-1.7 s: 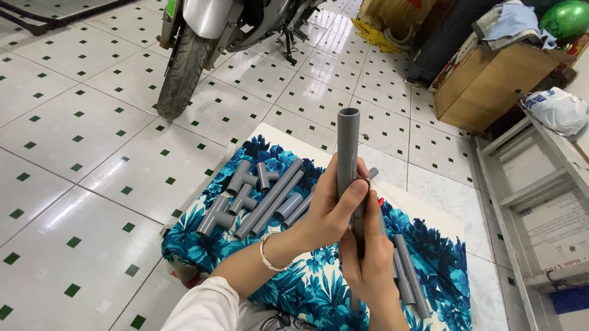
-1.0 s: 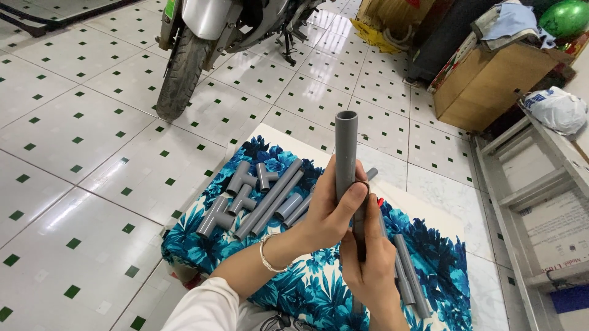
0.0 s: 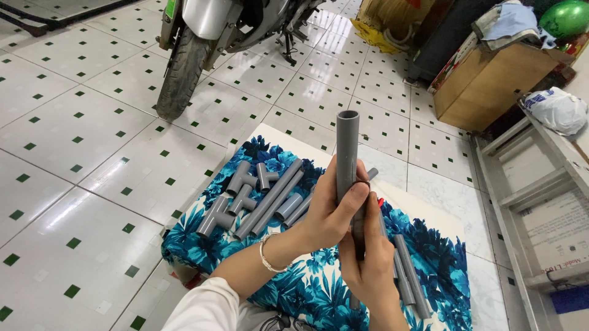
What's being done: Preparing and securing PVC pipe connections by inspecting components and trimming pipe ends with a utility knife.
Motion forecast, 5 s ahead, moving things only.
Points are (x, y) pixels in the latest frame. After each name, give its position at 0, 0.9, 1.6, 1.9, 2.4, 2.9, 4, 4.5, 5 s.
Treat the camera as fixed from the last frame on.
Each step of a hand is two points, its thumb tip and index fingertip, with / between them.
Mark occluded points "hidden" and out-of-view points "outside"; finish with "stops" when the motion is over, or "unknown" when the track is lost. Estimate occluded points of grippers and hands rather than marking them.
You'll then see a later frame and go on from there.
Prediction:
gray PVC pipe: (346, 168) (349, 165) (350, 165) (339, 163) (340, 167) (341, 161) (349, 157) stops
dark metal file: (358, 234) (354, 234) (356, 233) (352, 228) (356, 231) (356, 225) (353, 221) stops
left hand: (365, 187)/(367, 181) (369, 186)/(372, 177) (371, 186)/(372, 176) (355, 180)/(361, 174) (359, 185)/(362, 179) (340, 178)/(366, 169) (348, 173)/(374, 140) (340, 168)/(365, 135) (343, 167)/(369, 149)

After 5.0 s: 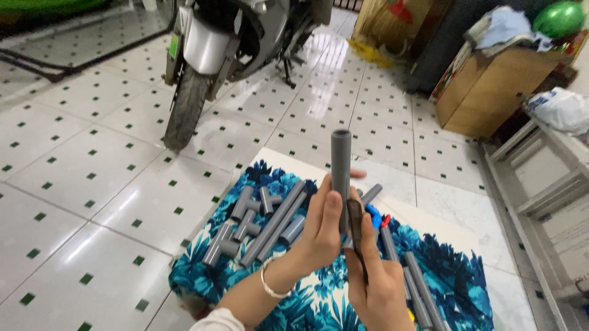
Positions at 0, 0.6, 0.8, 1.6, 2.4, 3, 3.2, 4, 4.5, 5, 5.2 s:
gray PVC pipe: (341, 181) (338, 179) (341, 185) (347, 189) (349, 188) (346, 190) (341, 187) (344, 185) (346, 186) (352, 191) (345, 189)
left hand: (336, 191)/(362, 171) (337, 189)/(360, 181) (339, 193)/(362, 186) (344, 202)/(367, 196) (344, 203)/(368, 199) (341, 201)/(366, 197) (341, 197)/(363, 197) (339, 198)/(361, 196) (341, 203)/(363, 204) (349, 204)/(370, 206) (342, 198)/(366, 201)
right hand: (350, 259)/(367, 214) (350, 255)/(364, 215) (350, 255)/(366, 215) (358, 257)/(375, 220) (360, 254)/(377, 220) (356, 255)/(374, 215) (352, 256)/(368, 217) (357, 259)/(372, 220) (358, 252)/(375, 218) (360, 255)/(380, 216) (354, 255)/(371, 217)

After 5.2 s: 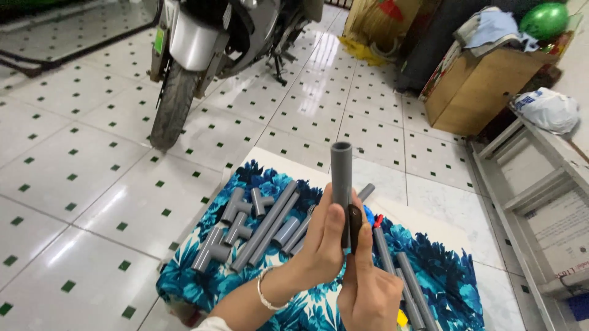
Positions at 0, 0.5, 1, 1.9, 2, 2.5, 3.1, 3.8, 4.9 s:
gray PVC pipe: (341, 196) (337, 189) (348, 193) (349, 193) (352, 194) (347, 194) (345, 192) (351, 193) (355, 196)
dark metal file: (354, 245) (346, 237) (356, 240) (362, 252) (366, 249) (363, 253) (361, 252) (365, 251) (362, 244)
left hand: (339, 206)/(363, 208) (335, 201)/(358, 196) (349, 207)/(368, 207) (347, 208)/(365, 207) (351, 212)/(367, 210) (345, 209)/(364, 207) (341, 208)/(362, 206) (346, 210)/(366, 209) (363, 212)/(371, 212)
right hand: (349, 261)/(367, 223) (342, 252)/(360, 217) (350, 252)/(371, 217) (357, 262)/(375, 227) (360, 261)/(379, 226) (358, 263)/(376, 230) (355, 262)/(372, 230) (360, 260)/(377, 229) (354, 257)/(376, 221)

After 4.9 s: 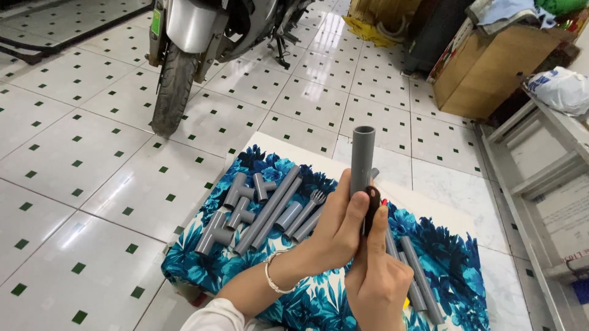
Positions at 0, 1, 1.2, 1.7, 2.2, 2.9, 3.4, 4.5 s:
right hand: (359, 242)/(382, 206) (366, 243)/(386, 212) (366, 244)/(389, 213) (363, 248)/(385, 218) (359, 247)/(383, 215) (363, 241)/(387, 209) (360, 243)/(383, 210) (359, 244)/(381, 212)

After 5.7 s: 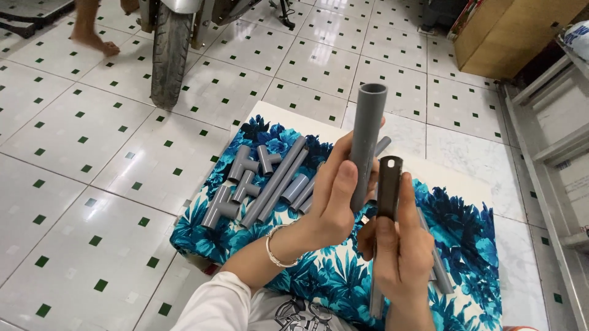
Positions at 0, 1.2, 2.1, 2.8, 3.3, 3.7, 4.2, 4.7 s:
gray PVC pipe: (364, 149) (352, 143) (363, 146) (372, 153) (363, 149) (369, 155) (369, 153) (359, 153)
dark metal file: (387, 210) (363, 213) (370, 211) (375, 215) (367, 223) (372, 223) (370, 226) (377, 237)
left hand: (351, 165)/(376, 122) (345, 162)/(347, 108) (355, 167)/(357, 114) (361, 171)/(367, 116) (351, 166)/(360, 117) (356, 175)/(367, 126) (357, 174)/(368, 125) (344, 170)/(363, 125)
right hand: (383, 218)/(401, 174) (349, 222)/(375, 188) (360, 219)/(387, 187) (366, 226)/(394, 194) (356, 231)/(382, 201) (364, 235)/(391, 201) (359, 235)/(386, 206) (368, 245)/(403, 214)

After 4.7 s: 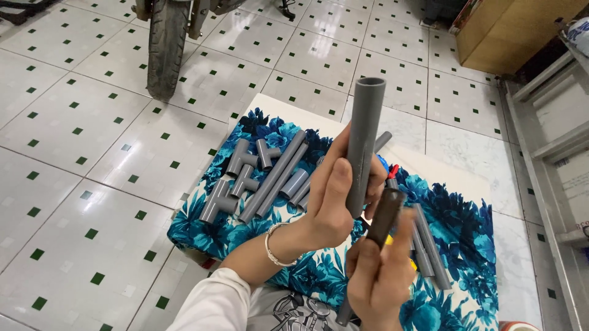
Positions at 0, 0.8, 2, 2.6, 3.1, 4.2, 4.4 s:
dark metal file: (377, 234) (373, 222) (365, 212) (366, 213) (367, 212) (362, 211) (374, 205)
left hand: (345, 166)/(366, 120) (359, 173)/(370, 121) (351, 166)/(360, 113) (355, 168)/(365, 114) (355, 168)/(366, 116) (352, 163)/(359, 113) (360, 168)/(371, 117)
right hand: (368, 242)/(405, 211) (363, 231)/(390, 194) (354, 220)/(382, 191) (354, 220)/(384, 190) (352, 218)/(385, 188) (356, 219)/(384, 186) (364, 214)/(396, 182)

